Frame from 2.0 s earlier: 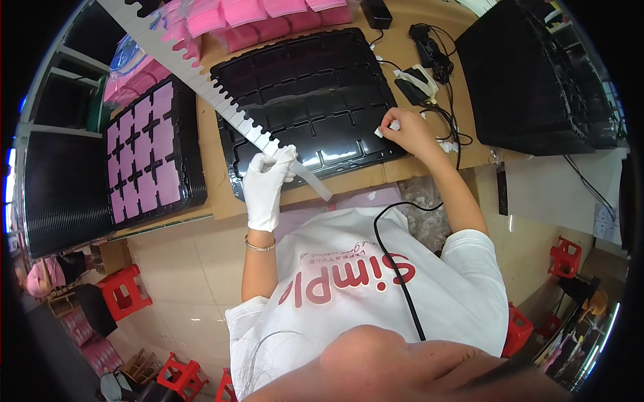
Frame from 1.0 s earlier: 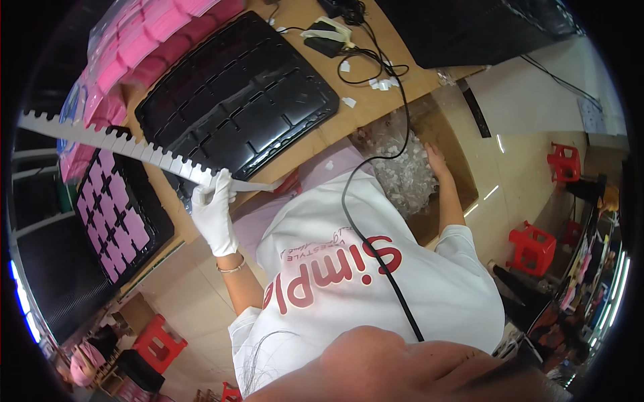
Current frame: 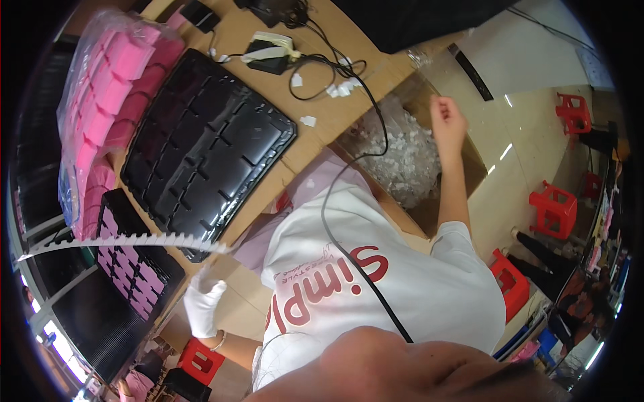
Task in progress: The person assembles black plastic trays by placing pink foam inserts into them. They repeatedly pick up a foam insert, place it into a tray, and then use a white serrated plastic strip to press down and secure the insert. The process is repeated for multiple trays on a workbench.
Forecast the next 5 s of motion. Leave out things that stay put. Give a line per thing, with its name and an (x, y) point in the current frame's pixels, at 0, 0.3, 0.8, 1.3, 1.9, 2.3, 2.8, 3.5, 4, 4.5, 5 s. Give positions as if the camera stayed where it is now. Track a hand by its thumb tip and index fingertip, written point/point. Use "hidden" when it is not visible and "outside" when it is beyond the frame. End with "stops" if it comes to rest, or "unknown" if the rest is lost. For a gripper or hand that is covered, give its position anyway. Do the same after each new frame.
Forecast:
black plastic tray: (206, 149) (206, 149) (206, 149) (206, 149) (206, 149) (206, 149) (206, 149) (206, 149) (206, 149) (193, 146) (132, 206)
pink foam insert: hidden hidden (113, 94) (105, 96) (126, 106) (167, 144) (193, 148) (203, 142) (186, 152) (188, 149) (130, 206)
left hand: (214, 276)/(205, 267) (148, 250)/(144, 250) (134, 124)/(136, 127) (134, 101)/(133, 100) (112, 179)/(120, 166) (163, 208)/(165, 211) (184, 221)/(166, 222) (157, 164)/(141, 159) (188, 224)/(181, 207) (190, 239)/(186, 240) (122, 292)/(120, 289)
right hand: (429, 103)/(431, 105) (249, 54)/(241, 48) (124, 80)/(115, 77) (104, 77)/(104, 73) (160, 72)/(166, 59) (231, 109)/(230, 92) (259, 117)/(258, 91) (199, 81)/(193, 64) (261, 131)/(241, 125) (280, 122)/(265, 97) (263, 118)/(247, 77)

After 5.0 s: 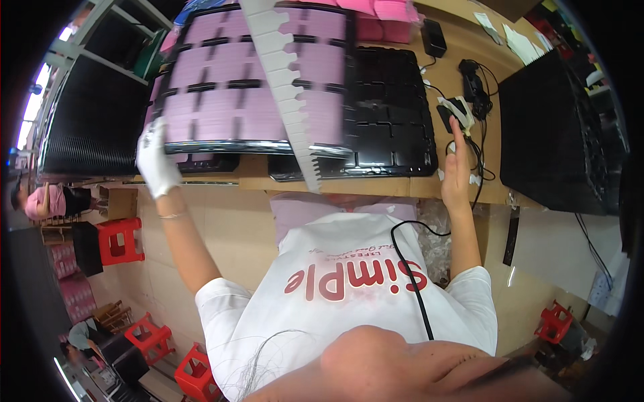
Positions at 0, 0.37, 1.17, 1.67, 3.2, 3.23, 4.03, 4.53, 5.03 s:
white serrated strip: (285, 95) (285, 95) (285, 95) (221, 133) (261, 44) (265, 39) (258, 61) (242, 95) (253, 88)
black plastic tray: (254, 80) (185, 109) stops
pink foam insert: (254, 78) (182, 109) stops
small white tape backing scraps: hidden hidden hidden hidden (304, 59) (303, 57) (303, 90) (299, 123) (296, 155)
left hand: (165, 122)/(161, 119) (125, 152)/(123, 155) (237, 137)/(225, 124) (278, 144)/(284, 139) (280, 133)/(282, 128) (283, 131)/(284, 127) (275, 134)/(269, 132) (266, 150)/(269, 149) (279, 165)/(280, 166)
right hand: (451, 152)/(456, 121) (431, 154)/(431, 126) (334, 142)/(329, 117) (325, 170)/(323, 165) (302, 53)/(303, 54) (300, 56)/(301, 56) (303, 85)/(297, 83) (292, 169)/(291, 166) (298, 152)/(301, 147)

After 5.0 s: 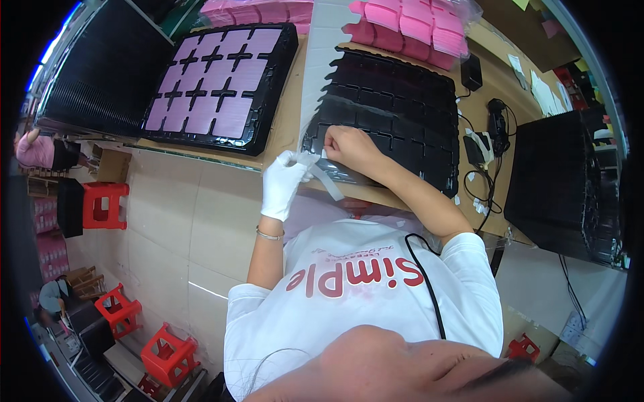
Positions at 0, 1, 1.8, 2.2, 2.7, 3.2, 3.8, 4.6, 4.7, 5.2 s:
white serrated strip: (317, 75) (308, 83) (343, 74) (380, 79) (336, 70) (304, 38) (305, 44) (372, 70) (373, 76) (342, 91)
small white tape backing scraps: (325, 153) hidden hidden hidden (430, 121) (428, 88) (430, 110) (406, 172) (412, 173) (436, 176)
left hand: (308, 160)/(308, 161) (311, 154)/(308, 157) (330, 157)/(325, 157) (347, 153)/(342, 158) (346, 146)/(346, 141) (336, 124)/(334, 124) (343, 127)/(338, 126) (377, 146)/(370, 151) (377, 147)/(371, 151) (365, 157)/(359, 161)
right hand: (328, 150)/(331, 146) (336, 162)/(339, 159) (340, 167)/(343, 163) (360, 161)/(363, 160) (435, 124)/(436, 123) (429, 88)/(433, 88) (432, 105)/(431, 105) (383, 170)/(387, 166) (387, 178)/(393, 175) (439, 175)/(444, 175)

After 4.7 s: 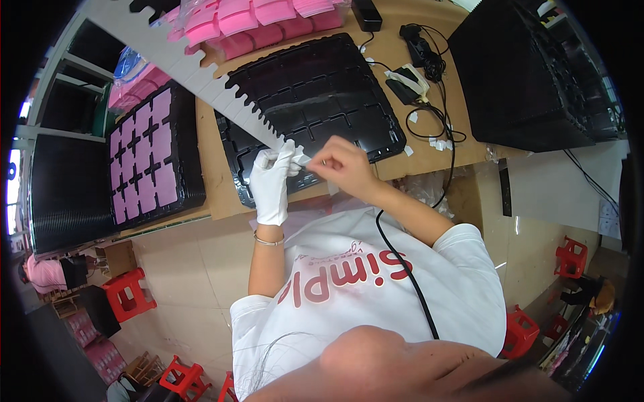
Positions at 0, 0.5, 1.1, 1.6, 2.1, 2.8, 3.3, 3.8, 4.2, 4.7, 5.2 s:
white serrated strip: (221, 97) (202, 131) (209, 120) (161, 182) (143, 149) (207, 111) stops
pink foam insert: hidden hidden hidden hidden (258, 2) outside (259, 17) (289, 86) (296, 101) stops
small white tape backing scraps: (341, 149) (376, 136) (464, 172) hidden hidden hidden hidden hidden hidden hidden hidden
left hand: (288, 145)/(287, 151) (284, 160)/(282, 167) (267, 151)/(264, 156) (272, 211)/(269, 213) (301, 225)/(293, 222) (196, 98)/(205, 89) (173, 68)/(191, 62) (234, 142)/(232, 148) (241, 160)/(225, 152) (230, 101)/(221, 90) (252, 141)/(251, 126)
right hand: (313, 169)/(317, 163) (378, 134)/(384, 131) (459, 170)/(462, 165) (475, 164)/(480, 159) (274, 4)/outside outside (325, 14)/(325, 17) (364, 114)/(370, 114) (368, 122)/(382, 126) (345, 64)/(349, 50) (362, 111)/(353, 99)

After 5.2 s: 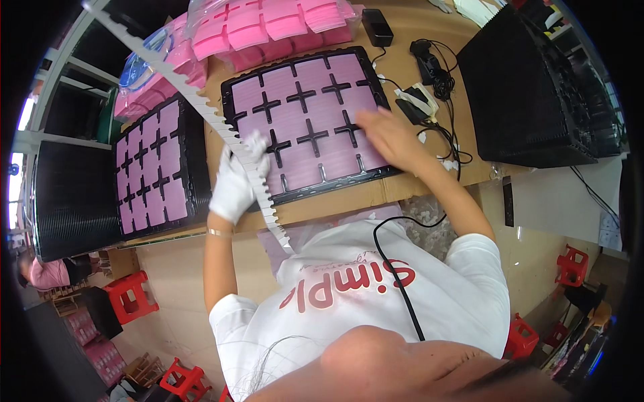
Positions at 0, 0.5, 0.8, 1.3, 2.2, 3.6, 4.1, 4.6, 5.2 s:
white serrated strip: (221, 128) (221, 128) (221, 128) (221, 128) (221, 128) (221, 128) (241, 141) (166, 185) (165, 188)
black plastic tray: (307, 121) (309, 123) (295, 116) (153, 155) (149, 176) stops
pink foam insert: (307, 119) (309, 120) (295, 113) (150, 156) (146, 176) stops
left hand: (262, 158)/(261, 142) (244, 184)/(232, 181) (223, 167)/(203, 157) (115, 215)/(112, 214) (199, 201)/(180, 185) (124, 218)/(124, 216) (262, 193)/(259, 184) (250, 194)/(255, 192) (228, 187)/(231, 184)
right hand: (372, 130)/(364, 117) (392, 149)/(392, 130) (398, 148)/(399, 120) (409, 146)/(402, 122) (381, 159)/(372, 134) (366, 154)/(354, 142) (279, 154)/(269, 156) (269, 211)/(271, 205) (277, 212)/(275, 209)

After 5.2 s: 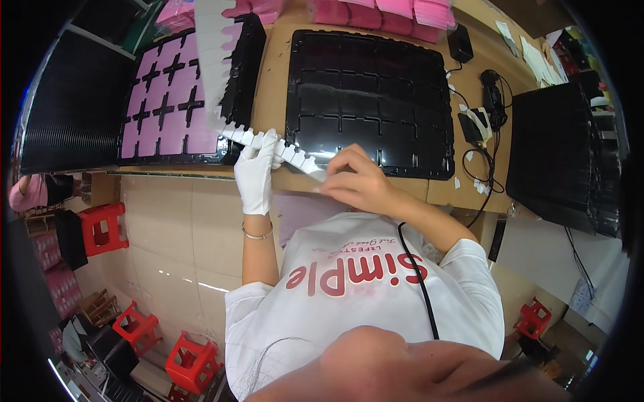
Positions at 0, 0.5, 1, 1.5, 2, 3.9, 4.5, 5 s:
white serrated strip: (215, 111) (270, 80) (250, 87) (228, 113) (221, 119) (280, 52) (312, 69) (334, 80)
small white tape backing scraps: hidden (316, 49) (322, 63) (347, 163) hidden (419, 65) (388, 148) hidden
left hand: (275, 136)/(277, 134) (315, 141)/(314, 141) (305, 137)/(307, 138) (285, 141)/(286, 140) (278, 148)/(278, 149) (315, 143)/(313, 145) (330, 148)/(329, 147) (343, 151)/(340, 149)
right hand: (329, 179)/(330, 175) (318, 47)/(320, 44) (327, 59)/(324, 59) (320, 174)/(324, 169) (316, 153)/(318, 148) (420, 62)/(426, 62) (395, 133)/(380, 138) (355, 179)/(360, 175)

